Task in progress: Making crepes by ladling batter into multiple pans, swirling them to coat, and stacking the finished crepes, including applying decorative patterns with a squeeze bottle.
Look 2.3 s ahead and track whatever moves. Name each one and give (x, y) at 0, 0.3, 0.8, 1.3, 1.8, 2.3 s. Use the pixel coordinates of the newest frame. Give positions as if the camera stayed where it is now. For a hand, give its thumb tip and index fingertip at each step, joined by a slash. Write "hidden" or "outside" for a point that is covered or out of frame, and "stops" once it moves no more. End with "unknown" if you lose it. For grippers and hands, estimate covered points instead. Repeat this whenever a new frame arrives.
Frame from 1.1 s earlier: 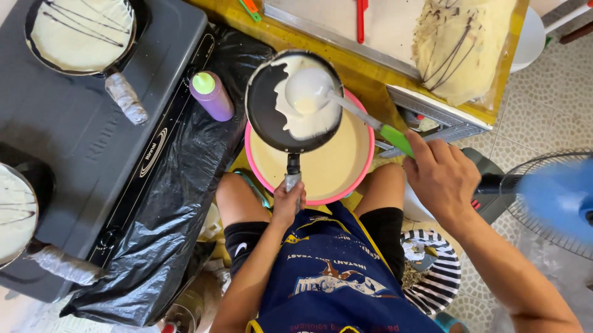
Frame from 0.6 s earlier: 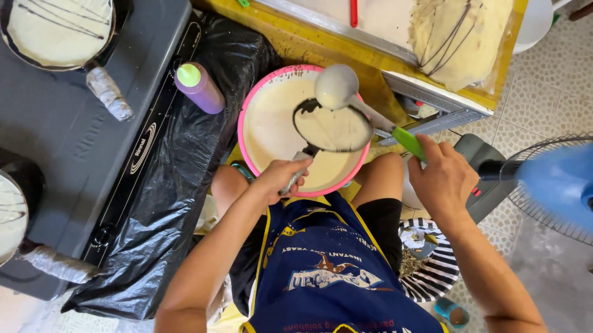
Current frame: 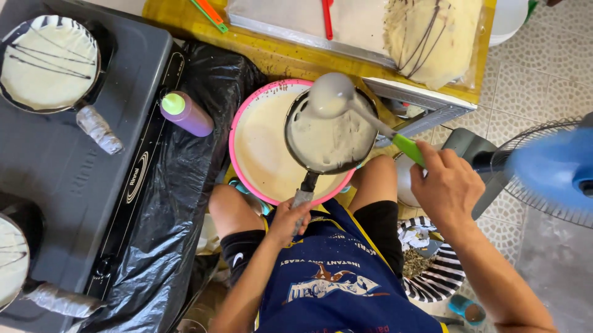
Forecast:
black crepe pan with wrapped handle: (330, 131) (342, 129) (316, 135) (283, 137) (285, 140) (287, 129)
metal ladle with green handle: (367, 116) (349, 114) (360, 109) (353, 151) (339, 178) (338, 177)
left hand: (312, 203)/(308, 210) (318, 208)/(314, 214) (290, 202)/(289, 208) (247, 204)/(234, 203) (248, 206)/(240, 199) (280, 196)/(275, 203)
right hand: (423, 162)/(421, 143) (405, 158)/(402, 138) (405, 152)/(407, 134) (390, 173)/(390, 160) (348, 187)/(347, 178) (203, 167)/(202, 153)

